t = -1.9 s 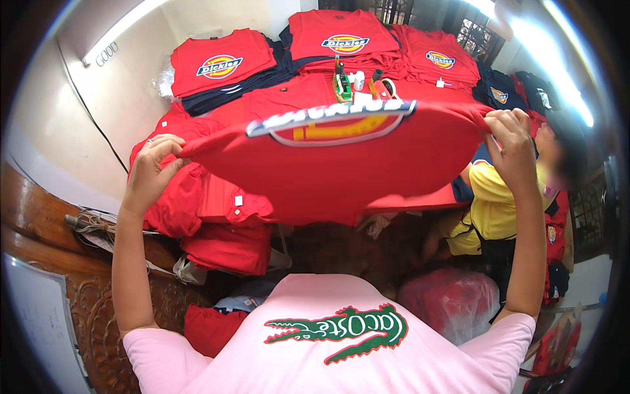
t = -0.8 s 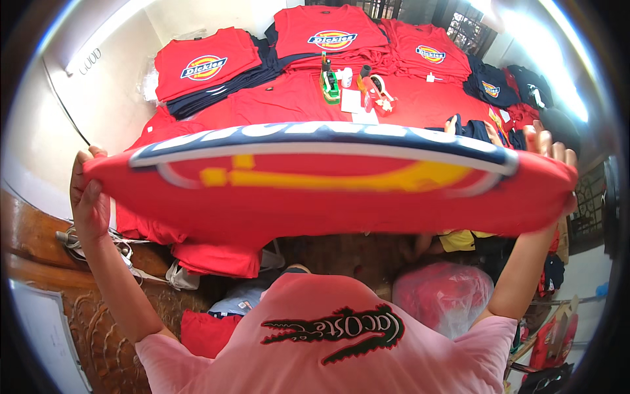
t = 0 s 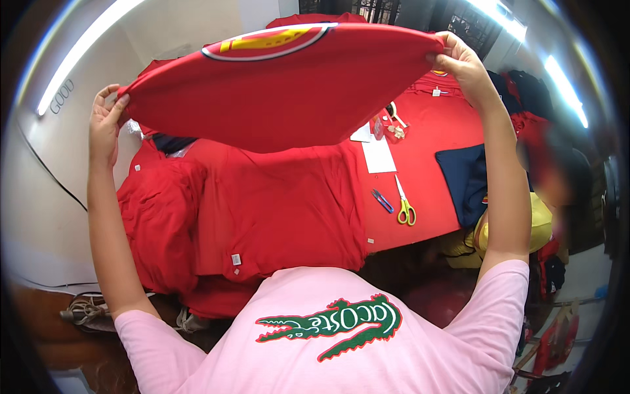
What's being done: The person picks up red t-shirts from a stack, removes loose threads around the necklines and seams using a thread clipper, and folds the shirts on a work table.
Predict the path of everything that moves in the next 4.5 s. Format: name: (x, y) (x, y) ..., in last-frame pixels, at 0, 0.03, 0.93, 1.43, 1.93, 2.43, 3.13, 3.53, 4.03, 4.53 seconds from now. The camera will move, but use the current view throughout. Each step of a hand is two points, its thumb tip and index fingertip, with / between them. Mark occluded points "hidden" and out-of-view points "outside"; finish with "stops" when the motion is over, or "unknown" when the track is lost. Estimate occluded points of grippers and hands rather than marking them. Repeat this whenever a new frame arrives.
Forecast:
red sleeveless Dickies shirt: (281, 84) (279, 81) (261, 110) (281, 208) (281, 207) (291, 207) (288, 203) (287, 201) (285, 195) (294, 206)
left hand: (126, 98)/(123, 89) (126, 91)/(123, 82) (158, 127)/(161, 117) (211, 251)/(211, 242) (232, 228)/(226, 224) (229, 220)/(227, 217) (238, 188)/(234, 185) (232, 169)/(241, 170) (229, 165)/(233, 164) (273, 166)/(268, 161)
right hand: (432, 57)/(425, 45) (429, 49)/(423, 37) (387, 88)/(380, 85) (369, 231)/(366, 226) (355, 219)/(362, 214) (360, 197)/(363, 189) (323, 147)/(318, 155) (326, 143)/(317, 150) (324, 136)/(313, 142) (352, 190)/(350, 187)

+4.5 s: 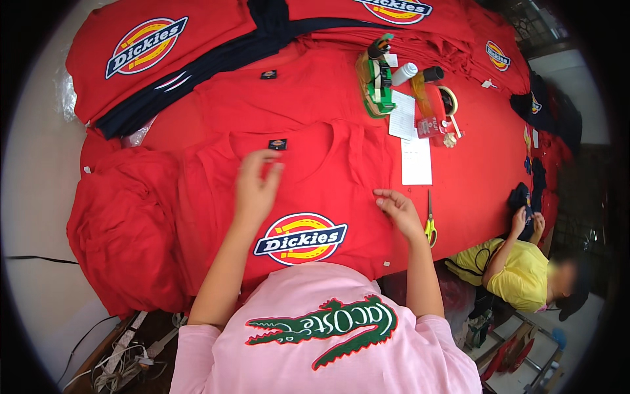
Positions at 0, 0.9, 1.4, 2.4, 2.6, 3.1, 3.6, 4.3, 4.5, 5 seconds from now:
red sleeveless Dickies shirt: (300, 209) (314, 211) (295, 229) (294, 237) stops
blue thread clipper: hidden (407, 206) (367, 220) (381, 224) (386, 221) (377, 230) (381, 220) (382, 228) (378, 232) (387, 222)
left hand: (278, 166)/(271, 155) (357, 181)/(359, 172) (349, 222)/(351, 203) (355, 227)/(353, 213) (352, 228)/(350, 213) (349, 225)/(350, 213) (346, 233)/(354, 211) (346, 218)/(349, 206) (349, 219)/(352, 208) (346, 227)/(352, 208)
right hand: (379, 202)/(375, 193) (409, 207)/(407, 205) (366, 219)/(370, 210) (369, 220)/(369, 218) (370, 223)/(365, 221) (367, 231)/(374, 220) (366, 224)/(364, 225) (374, 235)/(377, 225) (368, 239)/(372, 232) (366, 228)/(363, 222)

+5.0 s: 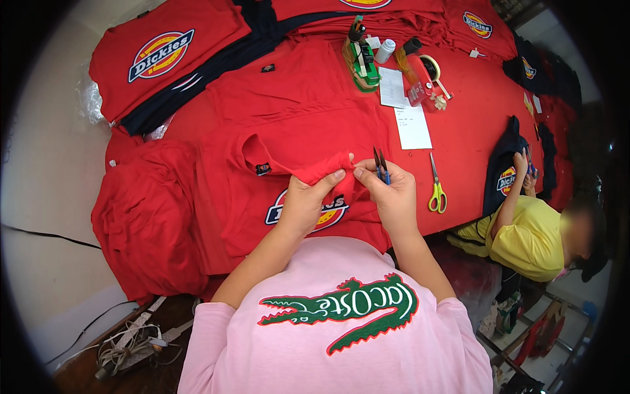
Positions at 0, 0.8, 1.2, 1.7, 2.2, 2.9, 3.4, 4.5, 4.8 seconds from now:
blue thread clipper: (381, 167) (374, 175) (378, 167) (366, 181) stops
left hand: (341, 172)/(345, 156) (337, 173)/(348, 162) (343, 173)/(345, 167) (341, 165)/(344, 160) (339, 169)/(342, 163) stops
right hand: (359, 170)/(356, 167) (364, 170)/(360, 168) (360, 169)/(357, 172) (356, 182)/(358, 180) (356, 181)/(355, 183) (357, 183)/(358, 186) (356, 184)/(360, 187) (355, 184)/(357, 186) (355, 182)/(354, 185)

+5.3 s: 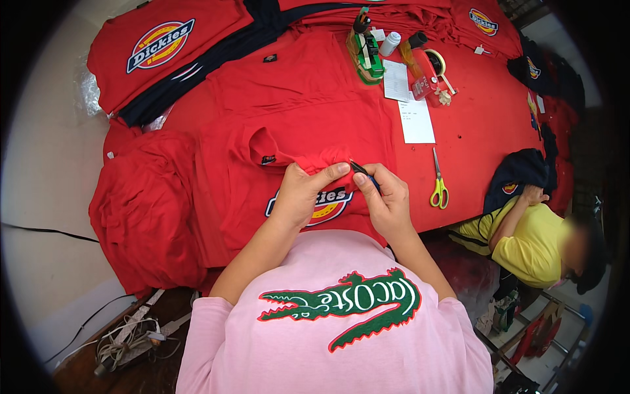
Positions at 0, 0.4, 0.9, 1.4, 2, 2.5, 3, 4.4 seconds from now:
blue thread clipper: (366, 174) (368, 165) (366, 177) (364, 175) (383, 174) (413, 157) (385, 175) (379, 215)
left hand: (342, 168)/(344, 162) (343, 167)/(345, 162) (343, 171)/(345, 162) (342, 169)/(343, 161) (343, 169)/(345, 162) (330, 160)/(333, 140) (332, 164)/(337, 146) (313, 132)/(316, 116)
right hand: (357, 175)/(358, 179) (364, 169)/(362, 174) (356, 179)/(359, 180) (357, 176)/(356, 180) (363, 170)/(364, 164) (389, 153)/(378, 163) (352, 165)/(355, 149) (370, 220)/(376, 220)

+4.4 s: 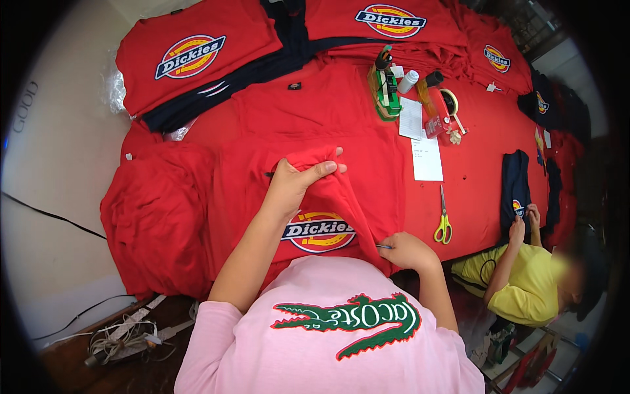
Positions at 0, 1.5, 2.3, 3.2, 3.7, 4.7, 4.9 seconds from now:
red sleeveless Dickies shirt: (315, 205) (309, 205) (285, 247) (306, 168) (316, 209) (427, 150) outside
blue thread clipper: (385, 246) (413, 193) stops
left hand: (332, 165)/(336, 150) (246, 251)/(235, 246) (138, 258)/(122, 251) (181, 230)/(182, 218) (243, 275)/(238, 265) (146, 71)/(153, 71) outside
right hand: (376, 251)/(381, 251) (377, 217)/(383, 202) (500, 236)/(510, 214) (449, 192)/(448, 178) (404, 250)/(407, 245) (544, 84)/(531, 71) unknown

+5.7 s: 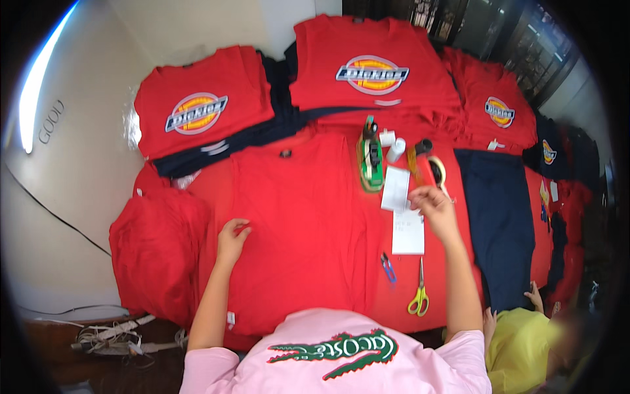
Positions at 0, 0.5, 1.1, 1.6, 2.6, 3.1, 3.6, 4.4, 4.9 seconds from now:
blue thread clipper: (388, 268) (388, 268) (388, 268) (391, 269) (342, 285) (331, 312) (330, 312) (333, 309) (471, 243)
red sleeveless shirt: (295, 231) (294, 244) (301, 275) (310, 268) (280, 288) (279, 295) (279, 294) (277, 294) (321, 286)
left hand: (249, 228)/(246, 221) (233, 262)/(227, 259) (220, 316)/(216, 314) (328, 232)/(326, 221) (320, 286)/(322, 278) (305, 298)/(310, 292) (305, 298)/(312, 295) (308, 297)/(313, 292) (258, 273)/(242, 275)
right hand: (420, 196)/(416, 192) (357, 229)/(364, 227) (389, 303)/(396, 297) (395, 272)/(399, 269) (337, 286)/(341, 277) (329, 311)/(333, 300) (328, 310)/(329, 301) (323, 303)/(324, 288) (462, 225)/(460, 237)

